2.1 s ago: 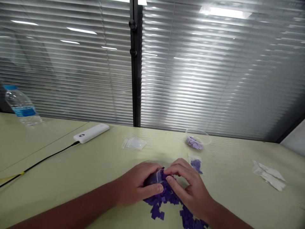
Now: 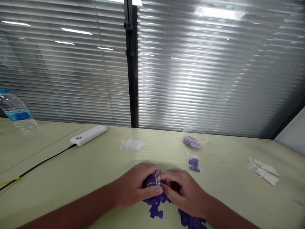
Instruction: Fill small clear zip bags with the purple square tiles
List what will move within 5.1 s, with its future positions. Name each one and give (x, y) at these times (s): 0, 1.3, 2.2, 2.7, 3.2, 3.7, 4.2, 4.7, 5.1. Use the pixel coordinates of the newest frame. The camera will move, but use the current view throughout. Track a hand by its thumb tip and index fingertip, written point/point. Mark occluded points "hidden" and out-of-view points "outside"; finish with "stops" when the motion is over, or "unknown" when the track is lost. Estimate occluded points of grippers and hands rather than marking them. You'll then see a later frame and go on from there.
small clear zip bag: (153, 180) (155, 178) (163, 171) (161, 176) (165, 169) (163, 168) (165, 169) (166, 169) (169, 163)
left hand: (164, 191)/(162, 182) (156, 185)/(160, 171) (160, 179)/(162, 163) (161, 185)/(165, 170) (161, 180)/(159, 179) (160, 175)/(162, 156) (159, 172)/(165, 172) (158, 167)/(152, 179) (157, 166)/(151, 182)
right hand: (164, 188)/(158, 188) (165, 192)/(154, 176) (167, 182)/(157, 166) (164, 192)/(152, 170) (166, 185)/(160, 158) (165, 187)/(158, 159) (165, 185)/(156, 164) (166, 184)/(159, 168) (167, 180)/(164, 161)

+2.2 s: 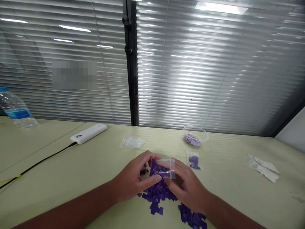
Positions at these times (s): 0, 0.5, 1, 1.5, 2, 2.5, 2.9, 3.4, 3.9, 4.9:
small clear zip bag: (163, 169) (161, 174) (165, 167) (163, 166) (164, 167) (166, 167) (169, 161) (166, 165) (162, 161) (168, 166)
left hand: (160, 177)/(162, 161) (161, 183)/(165, 167) (161, 177)/(158, 176) (160, 173)/(162, 154) (159, 169)/(165, 170) (158, 165)/(152, 177) (157, 164)/(151, 179) (158, 163)/(153, 174) (152, 156)/(149, 167) (158, 161)/(153, 174)
right hand: (167, 179)/(157, 164) (164, 189)/(152, 168) (166, 183)/(159, 156) (165, 184)/(158, 157) (165, 183)/(156, 161) (166, 182)/(159, 166) (167, 178)/(164, 159) (166, 183)/(161, 165) (167, 184)/(161, 164) (166, 181)/(158, 164)

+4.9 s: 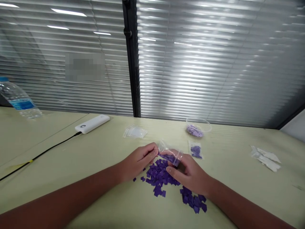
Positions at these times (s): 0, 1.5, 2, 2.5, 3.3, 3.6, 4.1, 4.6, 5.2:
small clear zip bag: (170, 155) (171, 153) (170, 152) (169, 150) (164, 161) (170, 154) (169, 153) (169, 152) (162, 149)
right hand: (168, 168)/(160, 153) (169, 162)/(165, 157) (169, 162)/(164, 156) (169, 162)/(163, 155) (165, 172)/(155, 161) (168, 163)/(159, 152) (167, 167)/(161, 154) (167, 171)/(162, 152) (166, 173)/(160, 149)

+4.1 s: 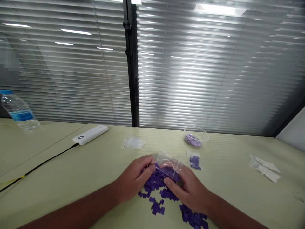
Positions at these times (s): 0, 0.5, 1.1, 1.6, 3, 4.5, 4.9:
small clear zip bag: (168, 165) (168, 164) (161, 161) (165, 165) (168, 154) (162, 161) (158, 163)
left hand: (157, 164)/(151, 175) (158, 162)/(153, 173) (148, 157)/(147, 169) (154, 160)/(148, 175) (156, 161)/(157, 169) (152, 156)/(149, 171) (150, 163)/(153, 149)
right hand: (166, 180)/(160, 166) (166, 185)/(161, 164) (166, 187)/(159, 161) (165, 186)/(156, 161) (169, 181)/(169, 150) (168, 179)/(159, 170) (167, 177)/(164, 176)

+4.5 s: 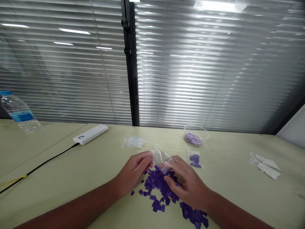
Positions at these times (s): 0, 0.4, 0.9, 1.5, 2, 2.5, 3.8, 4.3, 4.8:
small clear zip bag: (162, 159) (158, 161) (156, 166) (155, 164) (160, 190) (161, 206) (152, 159) (159, 167) (159, 170)
heap of purple square tiles: (161, 185) (161, 185) (161, 185) (161, 185) (161, 185) (161, 185) (171, 179) (175, 176) (174, 180)
left hand: (152, 154)/(149, 170) (150, 162)/(153, 148) (155, 173)/(156, 165) (153, 169)/(157, 160) (157, 193)/(165, 182) (156, 209)/(168, 200) (160, 168)/(160, 157) (160, 177)/(149, 177) (160, 181)/(150, 179)
right hand: (168, 178)/(159, 169) (167, 175)/(164, 174) (166, 179)/(163, 178) (178, 176)/(174, 180) (175, 179)/(173, 176) (171, 175)/(168, 174) (166, 174)/(171, 178) (170, 160)/(171, 164) (167, 166)/(169, 172)

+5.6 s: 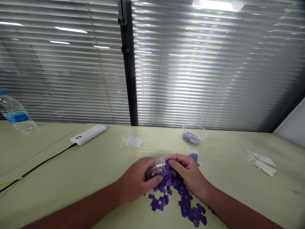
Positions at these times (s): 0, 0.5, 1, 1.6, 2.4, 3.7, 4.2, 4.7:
small clear zip bag: (157, 169) (156, 165) (144, 153) (154, 164) (156, 166) (156, 175) (157, 178) (157, 175)
heap of purple square tiles: (172, 180) (168, 182) (165, 182) (169, 179) (169, 180) (168, 191) stops
left hand: (161, 176)/(154, 177) (161, 169)/(158, 172) (154, 157)/(152, 161) (161, 170)/(152, 171) (157, 173)/(156, 166) (162, 182)/(158, 179) (157, 166)/(159, 177) (159, 164)/(158, 174)
right hand: (168, 160)/(164, 165) (172, 160)/(168, 156) (158, 196)/(157, 174) (169, 160)/(168, 165) (168, 161)/(166, 163) (166, 172)/(162, 172) (167, 170)/(162, 172) (169, 171)/(162, 175)

